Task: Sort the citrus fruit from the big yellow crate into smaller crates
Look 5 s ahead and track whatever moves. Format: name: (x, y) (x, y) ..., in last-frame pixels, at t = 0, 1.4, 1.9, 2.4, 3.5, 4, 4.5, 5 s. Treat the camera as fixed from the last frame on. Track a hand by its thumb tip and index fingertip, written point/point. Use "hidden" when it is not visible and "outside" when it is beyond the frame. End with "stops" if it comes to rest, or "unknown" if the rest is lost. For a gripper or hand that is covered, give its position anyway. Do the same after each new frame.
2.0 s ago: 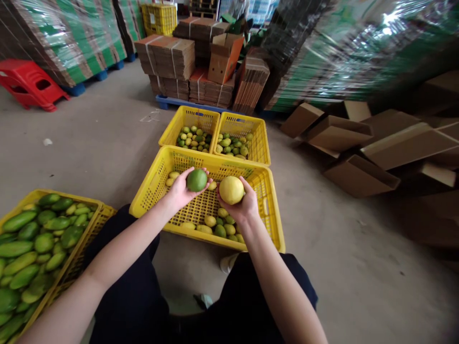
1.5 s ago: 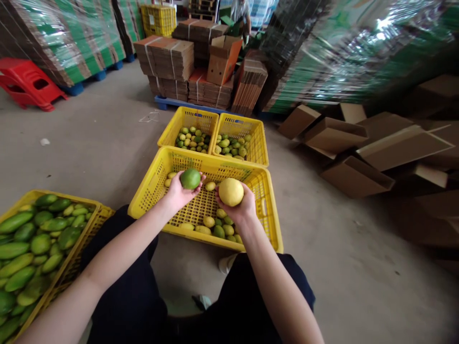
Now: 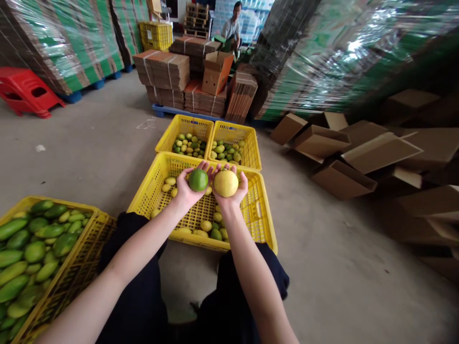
round green citrus: (198, 180) (186, 133) hidden hidden hidden hidden hidden hidden
round yellow lemon: (226, 183) (256, 203) (233, 209) hidden hidden hidden hidden hidden
large bumpy yellow-green lemon: hidden hidden hidden hidden hidden (217, 182) (240, 192) (243, 196)
left hand: (195, 169)/(201, 158) (181, 144)/(190, 150) (179, 220)/(178, 225) (178, 220)/(177, 224) (177, 226)/(177, 228) (179, 223)/(178, 227) (179, 207)/(177, 214) (184, 202)/(192, 201)
right hand: (239, 171)/(234, 169) (266, 199)/(263, 192) (237, 202)/(233, 200) unknown

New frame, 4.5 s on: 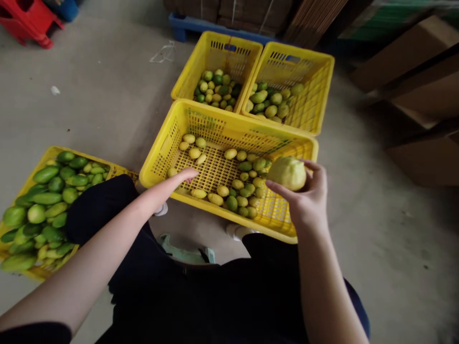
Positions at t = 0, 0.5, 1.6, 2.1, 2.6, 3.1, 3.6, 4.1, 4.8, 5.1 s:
large bumpy yellow-green lemon: (287, 174) (287, 178) (246, 199) (257, 182) (256, 174) (254, 176) (239, 176) (257, 156) (266, 171) (265, 179)
small elongated yellow lemon: (201, 159) hidden (214, 181) (227, 171) (231, 164) (234, 165) (221, 163) (230, 150) (237, 159) (225, 163)
left hand: (197, 172)/(194, 178) (204, 165)/(212, 164) (220, 199)/(221, 177) (232, 186)/(233, 163) (236, 173)/(237, 155) (233, 171)/(240, 158) (229, 150)/(228, 162) (234, 160)/(232, 140) (235, 150)/(245, 149) (238, 158)/(235, 156)
right hand: (265, 181)/(297, 165) (270, 178)/(288, 168) (228, 210)/(252, 187) (238, 191)/(264, 167) (249, 178)/(258, 159) (253, 183)/(249, 166) (242, 159)/(236, 164) (241, 161)/(267, 144) (265, 174)/(271, 158) (281, 167)/(268, 165)

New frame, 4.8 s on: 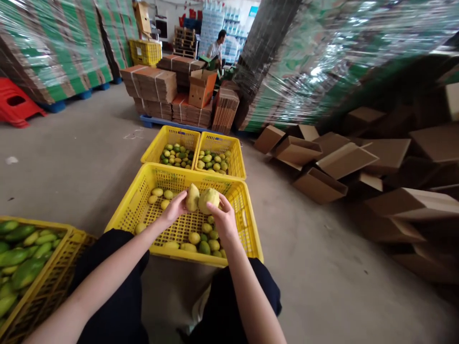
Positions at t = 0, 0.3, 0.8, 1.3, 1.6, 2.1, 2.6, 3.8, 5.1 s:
large bumpy yellow-green lemon: (209, 201) (210, 207) (205, 207) (203, 209) (208, 211) (203, 207) (204, 202) (203, 203) (198, 204)
small elongated yellow lemon: (192, 198) (183, 200) (181, 200) (180, 201) (180, 202) (178, 204) (189, 199) (187, 200) (183, 205)
left hand: (188, 191)/(197, 191) (190, 194)/(190, 195) (178, 190)/(181, 192) (182, 189)/(190, 191) (183, 186)/(190, 191) (179, 189)/(186, 196) (193, 204)/(194, 192) (194, 211)/(192, 194) (184, 197)/(187, 200)
right hand: (207, 202)/(211, 193) (214, 196)/(209, 197) (210, 195)/(207, 197) (208, 197)/(205, 197) (211, 197)/(206, 199) (208, 198)/(201, 199) (197, 210)/(206, 195) (195, 211)/(204, 198) (188, 211)/(202, 200)

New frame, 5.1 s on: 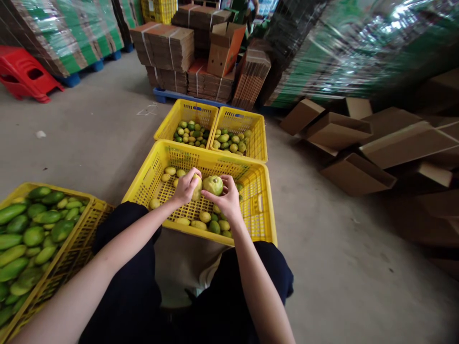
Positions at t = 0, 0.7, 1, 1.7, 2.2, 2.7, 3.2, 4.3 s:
large bumpy yellow-green lemon: (213, 185) (216, 182) (225, 176) (219, 181) (217, 182) (217, 184) (222, 184) (218, 188)
small elongated yellow lemon: (196, 185) (192, 180) (188, 173) (190, 175) (192, 173) (192, 172) (190, 173) (193, 183)
left hand: (197, 177)/(200, 180) (192, 162)/(196, 169) (186, 161)/(193, 161) (189, 164)/(196, 162) (188, 160)/(197, 161) (191, 160)/(198, 160) (191, 160)/(197, 151) (190, 168)/(197, 165)
right hand: (202, 191)/(217, 181) (221, 178)/(220, 175) (233, 165)/(223, 166) (223, 169)/(221, 169) (226, 168)/(216, 170) (223, 172)/(217, 172) (233, 173)/(222, 166) (227, 176)/(222, 172)

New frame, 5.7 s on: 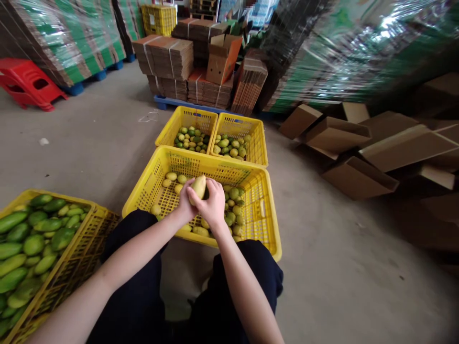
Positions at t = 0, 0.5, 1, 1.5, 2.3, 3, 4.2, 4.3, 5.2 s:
large bumpy yellow-green lemon: hidden (209, 180) (203, 179) (200, 184) (208, 183) (232, 189) (224, 194) (223, 192) (216, 183)
small elongated yellow lemon: (199, 187) (243, 176) (222, 183) (221, 191) (212, 185) (204, 179) (201, 191) (204, 189) (189, 178)
left hand: (195, 178)/(200, 178) (213, 188)/(207, 170) (210, 191)/(201, 172) (196, 171)/(206, 180) (209, 177)/(208, 172) (207, 177)/(208, 173) (208, 176)/(204, 185) (208, 177)/(204, 186) (183, 167)/(192, 159)
right hand: (188, 187)/(197, 186) (232, 177)/(240, 172) (222, 187)/(222, 176) (218, 176)/(216, 182) (215, 175)/(204, 180) (246, 183)/(221, 179) (229, 176)/(218, 188) (225, 177)/(217, 189) (233, 172)/(223, 165)

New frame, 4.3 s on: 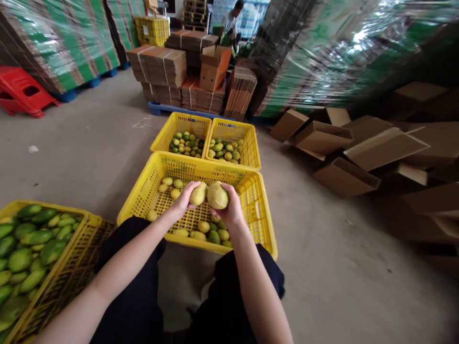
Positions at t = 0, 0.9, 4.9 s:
large bumpy yellow-green lemon: (217, 196) (210, 187) hidden
small elongated yellow lemon: (199, 194) (184, 183) hidden
left hand: (202, 182)/(198, 191) (177, 173)/(186, 164) (176, 229)/(176, 234)
right hand: (219, 182)/(211, 193) (226, 176)/(217, 170) (216, 208)/(220, 202)

